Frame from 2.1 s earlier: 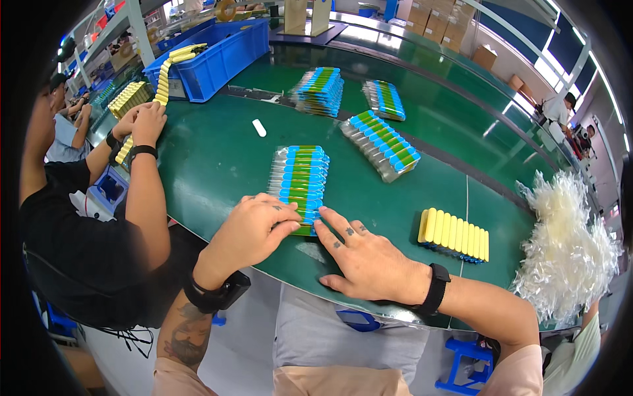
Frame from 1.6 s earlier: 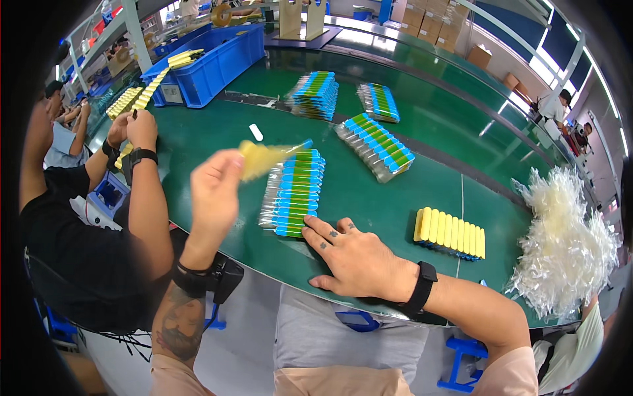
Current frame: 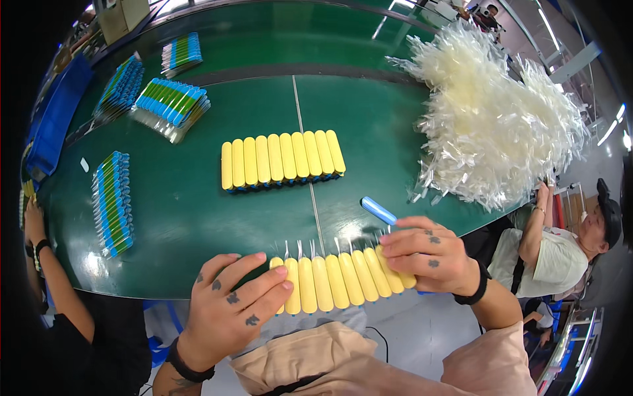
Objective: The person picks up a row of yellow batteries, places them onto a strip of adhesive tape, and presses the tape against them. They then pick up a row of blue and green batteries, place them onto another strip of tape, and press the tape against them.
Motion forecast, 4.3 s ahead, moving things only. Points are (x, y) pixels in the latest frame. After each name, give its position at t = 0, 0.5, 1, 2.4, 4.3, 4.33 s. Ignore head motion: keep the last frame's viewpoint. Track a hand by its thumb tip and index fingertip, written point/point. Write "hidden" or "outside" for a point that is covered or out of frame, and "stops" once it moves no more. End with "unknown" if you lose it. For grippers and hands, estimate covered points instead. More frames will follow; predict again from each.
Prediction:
strip of yellow and blue-green pieces: (338, 280) (324, 278) (324, 278) (297, 245) (310, 252) (309, 252)
small blue stick tool: (379, 211) (379, 211) (338, 245) hidden hidden hidden
left hand: (268, 297)/(284, 292) (281, 317)/(269, 292) (260, 272)/(258, 256) (272, 245)/(271, 246) (272, 253)/(272, 252) (273, 252)/(273, 248)
right hand: (401, 266)/(391, 265) (388, 221)/(390, 197) (351, 246)/(354, 236) (284, 255)/(294, 240) (319, 244)/(359, 230) (319, 240)/(360, 228)

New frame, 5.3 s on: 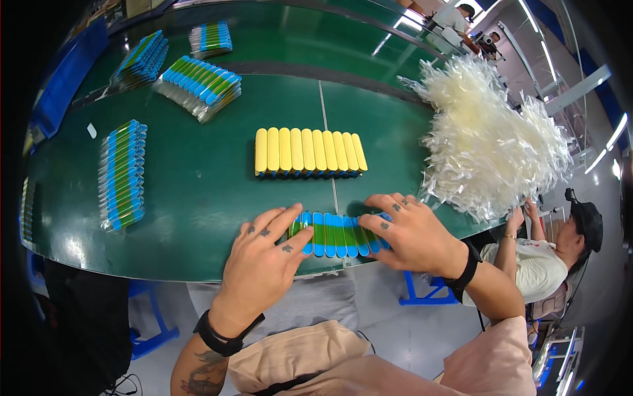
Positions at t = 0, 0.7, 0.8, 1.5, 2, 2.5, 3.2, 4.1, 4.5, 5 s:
strip of yellow and blue-green pieces: (336, 236) (340, 280) (330, 221) (310, 152) stops
clear plastic film strip: hidden (341, 247) (341, 247) (341, 247) (304, 254) (310, 237) (553, 109) hidden hidden hidden
left hand: (301, 255)/(307, 231) (291, 305)/(302, 291) (281, 221)/(284, 200) (267, 186)/(274, 108) (262, 229)/(257, 178) (263, 230)/(266, 212) (255, 243)/(255, 225) (224, 233)/(213, 211) (124, 216)/(124, 206) (100, 193)/(102, 184)
right hand: (374, 248)/(369, 223) (390, 269)/(378, 252) (379, 214)/(372, 185) (349, 187)/(344, 120) (315, 273)/(299, 231) (326, 236)/(317, 236) (547, 109)/(551, 117) (406, 194)/(385, 156) (191, 267)/(166, 218) (161, 241)/(144, 192)

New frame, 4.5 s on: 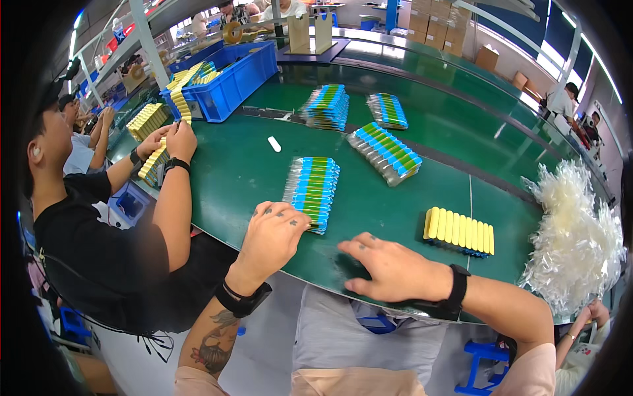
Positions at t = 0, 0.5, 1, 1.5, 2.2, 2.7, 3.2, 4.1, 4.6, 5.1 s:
strip of yellow and blue-green pieces: (314, 193) (307, 193) (322, 176) (435, 292) (466, 320) (453, 316) (453, 316) (453, 316) (448, 287) (445, 290)
small blue stick tool: (502, 289) (502, 289) (502, 289) (502, 289) (502, 289) (502, 289) (474, 300) (499, 292) hidden hidden
left hand: (302, 227)/(307, 220) (288, 200)/(291, 195) (293, 224)/(291, 213) (427, 366)/(424, 336) (423, 321)/(436, 315) (392, 326)/(411, 312) (413, 278)/(417, 271) (413, 329)/(437, 288) (437, 287)/(429, 286) (436, 287)/(425, 289)
right hand: (354, 286)/(345, 245) (326, 258)/(324, 217) (327, 309)/(340, 243) (450, 334)/(449, 324) (497, 324)/(494, 317) (499, 304)/(501, 292) (476, 306)/(481, 299) (486, 304)/(495, 287) (443, 294)/(449, 287) (443, 297)/(449, 290)

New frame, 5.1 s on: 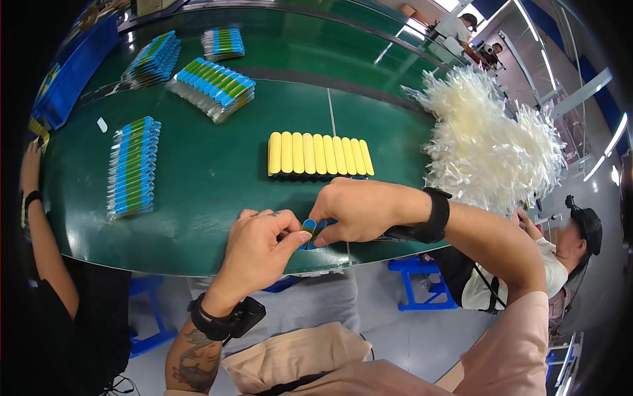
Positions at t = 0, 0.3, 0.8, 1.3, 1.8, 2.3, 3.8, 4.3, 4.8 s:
strip of yellow and blue-green pieces: (321, 233) (322, 234) (329, 234) (332, 232) (338, 229) (339, 232) (347, 293) (335, 179) (323, 153)
left hand: (305, 234)/(294, 239) (305, 234)/(293, 238) (304, 236)/(294, 239) (303, 237)/(292, 240) (305, 236)/(294, 239) (302, 240)/(291, 243) (302, 316)/(308, 310) (282, 168)/(282, 156) (282, 182)/(281, 129)
right hand: (319, 245)/(327, 233) (323, 248)/(329, 234) (338, 245)/(340, 236) (347, 241)/(347, 232) (345, 237)/(356, 229) (345, 235)/(366, 227) (399, 295)/(395, 287) (375, 181)/(370, 160) (355, 177)/(356, 131)

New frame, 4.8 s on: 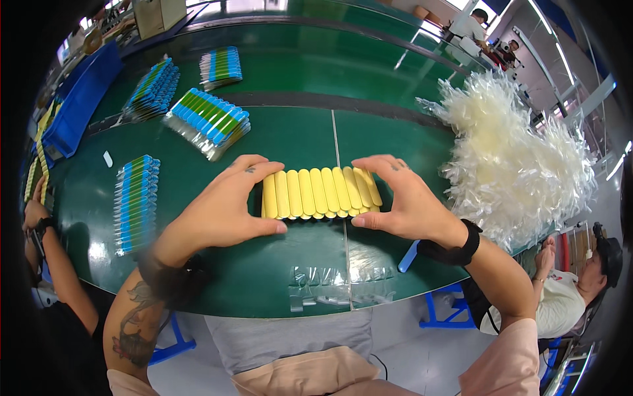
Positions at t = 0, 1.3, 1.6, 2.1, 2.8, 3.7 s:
clear plastic film strip: (341, 287) (302, 290) (306, 291) (605, 201) hidden hidden
left hand: (278, 224)/(276, 165) (265, 277)/(271, 262) (261, 277)/(267, 263) (260, 292)/(262, 276) (283, 290)/(282, 271) (151, 252)/(135, 216)
right hand: (358, 216)/(358, 164) (304, 287)/(313, 276) (296, 288)/(308, 274) unknown

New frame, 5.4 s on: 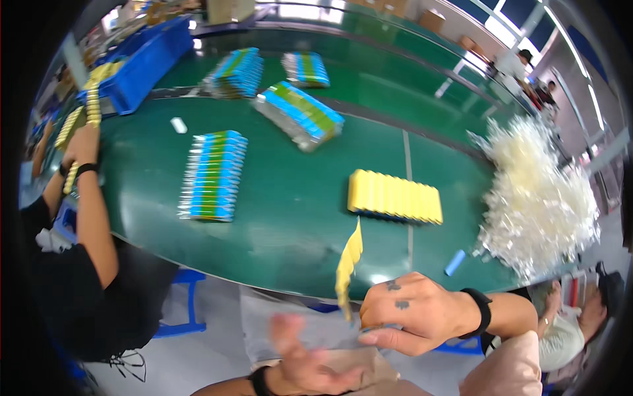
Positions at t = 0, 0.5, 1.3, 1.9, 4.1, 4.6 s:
strip of yellow and blue-green pieces: (348, 267) (423, 335) (396, 296) (396, 296) (372, 258) (370, 265)
small blue stick tool: (455, 262) (455, 262) (455, 262) (412, 271) hidden hidden
left hand: (356, 362)/(316, 333) (368, 353)/(384, 341) (339, 306)/(361, 281) (337, 253)/(348, 246) unknown
right hand: (363, 336)/(369, 327) (465, 320)/(463, 312) (453, 279)/(452, 267) (418, 278)/(424, 272) (366, 272)/(368, 267) (369, 279)/(375, 267)

